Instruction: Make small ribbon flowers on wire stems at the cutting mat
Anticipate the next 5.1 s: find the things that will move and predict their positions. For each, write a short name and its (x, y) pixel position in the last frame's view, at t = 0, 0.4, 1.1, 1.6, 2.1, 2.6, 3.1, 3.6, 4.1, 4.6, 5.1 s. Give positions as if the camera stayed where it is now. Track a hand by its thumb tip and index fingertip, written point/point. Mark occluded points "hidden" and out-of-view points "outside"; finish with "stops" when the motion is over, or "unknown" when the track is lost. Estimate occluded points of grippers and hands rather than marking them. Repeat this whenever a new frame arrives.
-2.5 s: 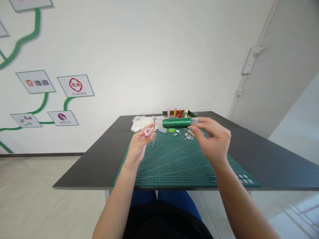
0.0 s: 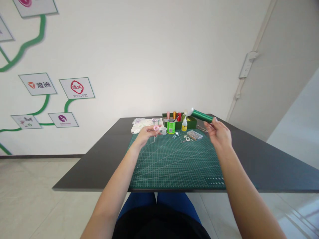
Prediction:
green thread spool: (202, 116) (183, 118) (194, 138) (199, 129) (208, 132) (207, 136) (210, 142) stops
pink ribbon flower on wire stem: (156, 129) (171, 131) (162, 135) (154, 142) (144, 148) (146, 153) (144, 150) (146, 150) (157, 143) (160, 138) (156, 138)
left hand: (160, 132)/(160, 130) (179, 136)/(176, 138) (167, 141)/(164, 143) (159, 147)/(155, 148) (150, 152)/(148, 153) (152, 156)/(148, 155) (149, 153)/(147, 152) (152, 153)/(150, 151) (162, 146)/(159, 146) (165, 143)/(162, 141) (160, 142)/(158, 142)
right hand: (213, 116)/(215, 123) (195, 117)/(196, 124) (197, 126)/(202, 134) (209, 124)/(209, 128) (216, 125)/(217, 131) (215, 129)/(215, 134) (211, 134)/(211, 137) (205, 131)/(207, 129) (165, 147)/(162, 136) (167, 144)/(166, 147) (170, 143)/(169, 146)

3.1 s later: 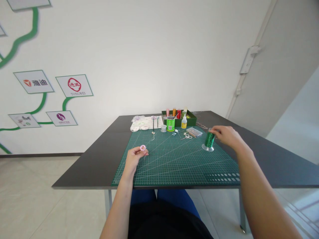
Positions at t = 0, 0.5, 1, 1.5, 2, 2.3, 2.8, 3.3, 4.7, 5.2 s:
pink ribbon flower on wire stem: (143, 148) (146, 148) (156, 140) (160, 136) (155, 135) (154, 134) stops
left hand: (149, 151)/(146, 149) (151, 151)/(149, 149) (161, 144)/(158, 143) (164, 140)/(162, 139) (160, 139)/(158, 140) (158, 138)/(156, 138) stops
right hand: (210, 131)/(210, 134) (205, 128)/(207, 126) (164, 145)/(161, 134) (166, 142)/(166, 144) (170, 140)/(169, 143) (171, 140)/(170, 143) (178, 137)/(177, 139) (186, 136)/(185, 136) (189, 137)/(188, 137) (190, 135)/(191, 131)

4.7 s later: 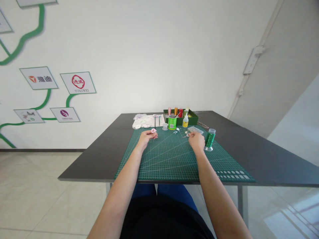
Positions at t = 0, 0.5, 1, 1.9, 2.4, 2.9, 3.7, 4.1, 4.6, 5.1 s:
pink ribbon flower on wire stem: (154, 131) (154, 131) (159, 135) (158, 134) (156, 133) (156, 133) (160, 136) (159, 136) (156, 135) (157, 134)
left hand: (158, 134)/(156, 134) (158, 135)/(156, 134) (163, 138)/(161, 139) (162, 138)/(160, 137) (161, 137)/(158, 136) (161, 137)/(158, 136) (164, 140)/(162, 140) (163, 140)/(161, 140) (160, 137)/(157, 137) (161, 137)/(159, 137)
right hand: (190, 135)/(189, 136) (191, 133)/(192, 130) (166, 139)/(164, 132) (170, 138)/(169, 141) (178, 134)/(176, 137) (181, 135)/(180, 135) (163, 143)/(162, 143) (168, 138)/(168, 140) (171, 135)/(170, 137) (167, 139)/(167, 141)

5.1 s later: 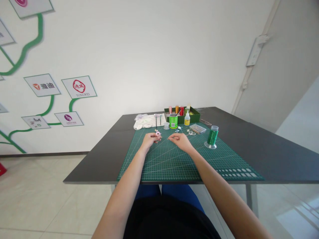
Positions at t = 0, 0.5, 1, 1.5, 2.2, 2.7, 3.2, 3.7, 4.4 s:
pink ribbon flower on wire stem: (158, 134) (162, 137) (163, 137) (163, 137) (162, 137) (163, 137) (164, 138) (165, 139) (167, 141)
left hand: (163, 137)/(160, 137) (167, 141)/(165, 140) (167, 141)/(165, 140) (167, 140)/(165, 140) (167, 140)/(166, 142) (168, 141)/(164, 143) (168, 142)/(165, 144) (168, 143)/(165, 145) (166, 147)/(166, 146)

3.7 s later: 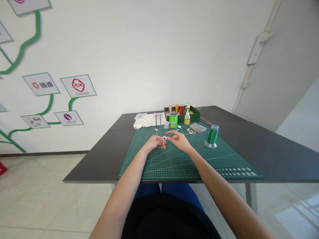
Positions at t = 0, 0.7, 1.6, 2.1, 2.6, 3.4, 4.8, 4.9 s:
right hand: (167, 138)/(166, 135) (164, 142)/(163, 141) (167, 139)/(167, 140) (166, 141)/(168, 143) (166, 142)/(168, 144) (167, 141)/(169, 143) (167, 138)/(166, 136) (167, 138)/(167, 137)

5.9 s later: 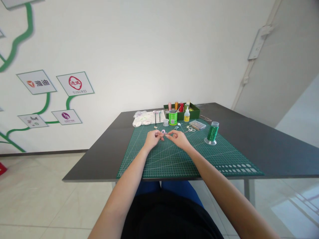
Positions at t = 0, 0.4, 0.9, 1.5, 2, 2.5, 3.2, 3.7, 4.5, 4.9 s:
pink ribbon flower on wire stem: (163, 132) (165, 135) (170, 140) (165, 132) (165, 132) (164, 131) (162, 130) (161, 130) (166, 138) (168, 140)
left hand: (164, 135)/(163, 137) (164, 138)/(164, 141) (168, 141)/(169, 144) (164, 133)/(165, 136) (165, 134)/(163, 136) (164, 134)/(163, 135) (162, 132)/(162, 134) (160, 132)/(161, 134) (163, 138)/(165, 140) (164, 140)/(167, 142)
right hand: (166, 135)/(168, 137) (165, 138)/(165, 141) (169, 133)/(166, 135) (168, 136)/(165, 137) (171, 135)/(167, 134) (171, 135)/(167, 135) (169, 137)/(166, 138) (166, 140)/(163, 142) (165, 141)/(164, 143) (167, 135)/(164, 136)

